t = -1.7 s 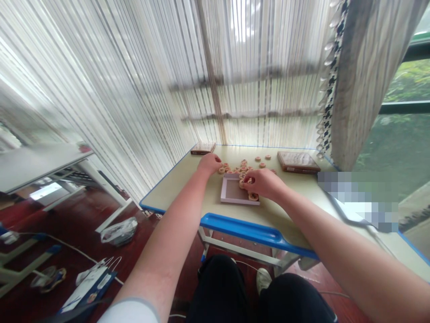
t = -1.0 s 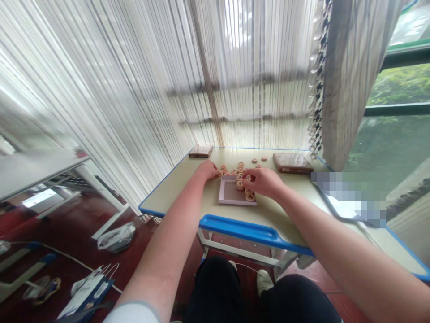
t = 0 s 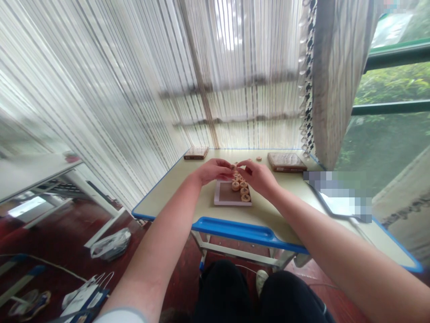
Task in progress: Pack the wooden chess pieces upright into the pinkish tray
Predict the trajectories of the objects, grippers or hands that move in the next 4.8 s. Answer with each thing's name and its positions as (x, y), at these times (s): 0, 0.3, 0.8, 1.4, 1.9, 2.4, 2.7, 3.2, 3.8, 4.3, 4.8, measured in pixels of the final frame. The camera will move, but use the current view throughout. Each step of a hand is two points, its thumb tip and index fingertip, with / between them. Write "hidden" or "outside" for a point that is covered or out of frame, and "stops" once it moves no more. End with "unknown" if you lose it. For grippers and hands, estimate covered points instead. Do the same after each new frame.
round wooden chess piece: (233, 170) (236, 168) (234, 171) (232, 187) (231, 196) (233, 197) stops
round wooden chess piece: hidden hidden hidden hidden hidden hidden hidden (221, 169) (226, 171) (228, 164) (236, 167)
left hand: (234, 171)/(234, 168) (236, 172)/(234, 173) (234, 167)/(233, 174) (229, 168)/(228, 171) (231, 177)/(226, 180) (223, 171)/(220, 173) (222, 169)/(220, 172) (222, 165)/(219, 168) (228, 168)/(227, 174) (230, 166)/(229, 156) (236, 170)/(237, 160)
right hand: (238, 170)/(237, 167) (238, 171)/(237, 166) (236, 174)/(236, 169) (234, 192)/(233, 188) (233, 197)/(235, 196) (233, 196)/(233, 198) (235, 195)/(232, 199) (237, 194)/(234, 200) (245, 171)/(241, 172) (246, 170)/(242, 165) (238, 173)/(236, 166)

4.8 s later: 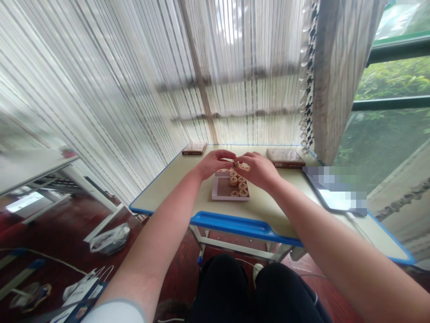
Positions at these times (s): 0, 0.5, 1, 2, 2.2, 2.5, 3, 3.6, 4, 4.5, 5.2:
round wooden chess piece: (234, 163) (233, 191) (233, 190) (230, 189) hidden hidden hidden (235, 189) stops
left hand: (235, 167)/(236, 157) (215, 156)/(220, 153) (216, 158)/(221, 156) (218, 158)/(222, 158) (219, 158)/(222, 157) (222, 158)/(223, 156) (221, 157)/(220, 148) (228, 189)/(232, 163) (229, 189)/(234, 165) (228, 190)/(234, 164) (228, 196)/(236, 166)
right hand: (237, 169)/(234, 163) (233, 194)/(239, 193) (233, 192)/(238, 190) (234, 189)/(224, 190) (235, 191)/(227, 194) (237, 190)/(229, 193) (234, 191)/(234, 194) (238, 183)/(236, 188) (237, 184)/(236, 189) (239, 186)/(237, 192) (240, 190)/(234, 197)

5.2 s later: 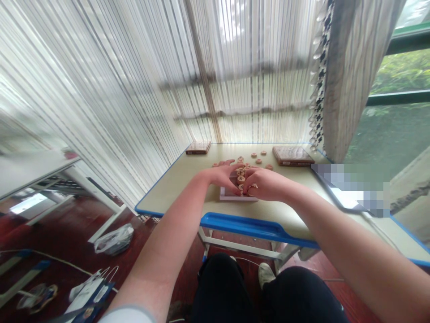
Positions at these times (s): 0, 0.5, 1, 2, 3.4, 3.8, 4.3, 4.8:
round wooden chess piece: hidden hidden hidden hidden (242, 161) (241, 186) stops
left hand: (236, 195)/(243, 164) (237, 193)/(244, 165) (238, 183)/(242, 164) unknown
right hand: (249, 188)/(242, 195) (253, 179)/(244, 183) (256, 171)/(245, 168) (262, 160)/(259, 155) (248, 164)/(245, 159) (245, 183)/(243, 179) (244, 192)/(244, 190) (245, 191)/(242, 192)

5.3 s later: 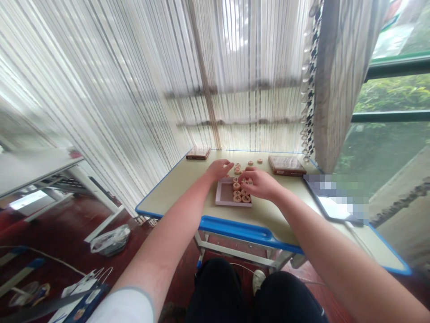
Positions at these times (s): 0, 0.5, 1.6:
right hand: (243, 183)/(239, 183) (257, 166)/(256, 166) (267, 158)/(264, 155)

